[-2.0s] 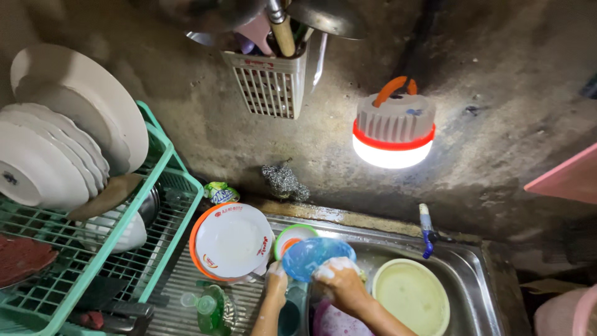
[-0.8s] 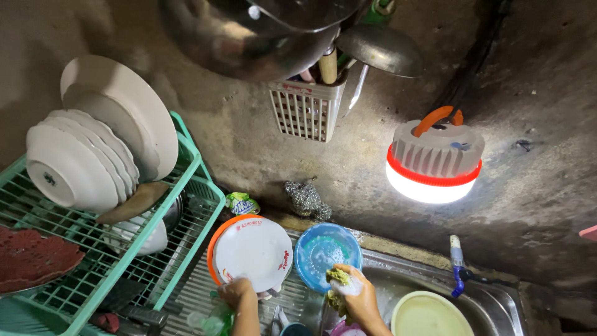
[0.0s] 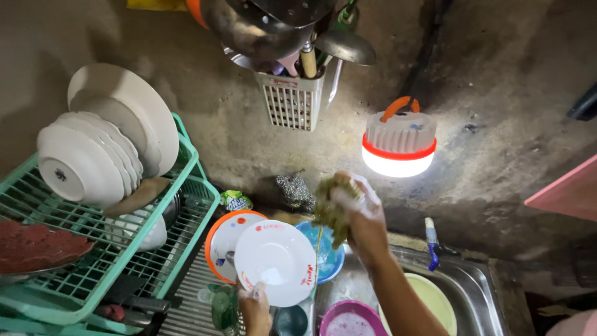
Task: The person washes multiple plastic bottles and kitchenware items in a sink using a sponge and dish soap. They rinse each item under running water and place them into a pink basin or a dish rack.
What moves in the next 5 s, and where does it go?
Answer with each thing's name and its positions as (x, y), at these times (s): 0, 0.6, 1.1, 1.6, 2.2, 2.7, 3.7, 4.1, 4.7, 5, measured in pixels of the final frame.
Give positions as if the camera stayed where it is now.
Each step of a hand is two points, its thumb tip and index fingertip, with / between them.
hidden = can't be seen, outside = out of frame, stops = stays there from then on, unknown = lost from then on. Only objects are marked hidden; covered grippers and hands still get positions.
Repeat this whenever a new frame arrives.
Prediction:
soapy yellow-green sponge: (334, 205) (301, 278) (332, 298) (305, 318) (306, 296) (318, 280) (364, 278) (361, 266) (324, 261) (330, 279)
white bowl with red lettering: (275, 262) (323, 269) (323, 283) (332, 291) (333, 282) (320, 281) (317, 265) (315, 260) stops
metal spoon: (229, 258) (229, 258) (229, 258) (229, 258) (229, 258) (229, 258) (229, 258) (241, 265) (270, 272) (283, 275)
left hand: (262, 284)/(247, 270) (291, 281)/(289, 269) (294, 288)/(293, 276) (296, 290)/(296, 276) (302, 295)/(308, 285) (300, 284)/(298, 273) (319, 300)/(323, 292) (272, 295)/(258, 286) (315, 305)/(320, 297) (316, 300)/(326, 306)
right hand: (338, 195)/(337, 180) (302, 300)/(297, 274) (339, 308)/(329, 296) (324, 326)/(309, 305) (311, 314)/(312, 292) (314, 297)/(311, 278) (348, 281)/(356, 272) (350, 271)/(360, 260) (318, 262)/(318, 261) (333, 259)/(330, 256)

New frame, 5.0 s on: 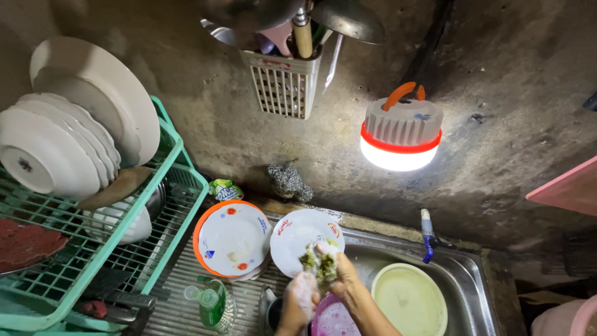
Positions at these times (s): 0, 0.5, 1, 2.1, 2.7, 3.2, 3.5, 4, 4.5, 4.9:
soapy yellow-green sponge: (320, 261) (328, 291) (307, 308) (298, 295) (300, 246) (330, 230) (316, 268) (286, 291) (366, 236) (332, 229)
metal spoon: (268, 263) (291, 264) (291, 332) hidden hidden hidden hidden hidden hidden hidden
white bowl with floral pattern: (234, 239) (234, 239) (237, 239) (224, 235) (271, 235) (314, 261) (318, 252) (324, 261) (323, 261) (324, 267)
left hand: (305, 282)/(316, 287) (277, 273)/(279, 276) (250, 265)/(257, 265) (224, 248)/(211, 245) (251, 261)/(247, 247) (283, 264)/(277, 245) (286, 263)/(285, 243) (289, 261)/(290, 242) (282, 254)/(284, 240) (281, 257)/(285, 243)
right hand: (324, 241)/(320, 238) (321, 295)/(319, 295) (309, 320)/(310, 322) (295, 308)/(297, 285) (313, 229)/(302, 232) (321, 255)/(319, 241) (325, 277)/(321, 265) (308, 289)/(297, 279) (350, 246)/(351, 234) (324, 226)/(324, 222)

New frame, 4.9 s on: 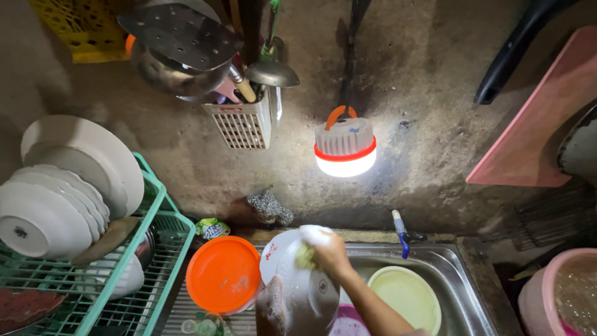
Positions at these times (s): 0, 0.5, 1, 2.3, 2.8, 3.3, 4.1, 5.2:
soapy yellow-green sponge: (309, 250) (319, 275) (342, 293) (320, 291) (320, 293) (323, 296) (350, 333) (346, 264)
white bowl with floral pattern: (308, 287) (298, 282) (298, 299) (289, 269) stops
orange plastic bowl: (224, 274) (224, 274) (224, 274) (224, 285) (225, 292) (214, 267) (284, 247) (317, 266)
left hand: (267, 286)/(271, 273) (260, 283)/(265, 270) (256, 291)/(264, 281) (243, 302)/(246, 308) (236, 315)/(231, 315) (227, 297)/(211, 291) (280, 282)/(273, 271) (308, 294)/(306, 289)
right hand: (301, 248)/(300, 245) (308, 283)/(308, 276) (325, 284)/(317, 274) (318, 299)/(303, 288) (313, 304)/(306, 294) (317, 305)/(312, 294) outside/(342, 323) (340, 258)/(337, 250)

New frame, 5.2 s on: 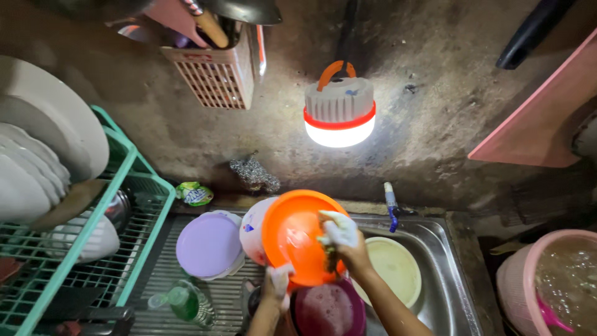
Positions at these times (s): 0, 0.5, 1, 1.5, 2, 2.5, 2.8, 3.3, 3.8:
soapy yellow-green sponge: (333, 240) (300, 237) (304, 235) (293, 249) (259, 297) (254, 296) (278, 285) (304, 260) (262, 262)
orange plastic bowl: (303, 237) (307, 260) (293, 272) (268, 261) (258, 243) (268, 239) (258, 239) (273, 281) (282, 274)
left hand: (292, 266)/(290, 260) (276, 278)/(275, 268) (261, 279)/(264, 263) (235, 278)/(233, 255) (228, 273)/(227, 260) (250, 271)/(252, 260) (239, 266)/(244, 259) (241, 269)/(244, 264) (249, 269)/(259, 261)
right hand: (328, 234)/(324, 225) (288, 256)/(287, 243) (291, 247)/(291, 240) (271, 255)/(276, 253) (253, 315)/(249, 306) (257, 309)/(250, 298) (274, 299)/(270, 292) (306, 275)/(291, 261) (266, 271)/(261, 257)

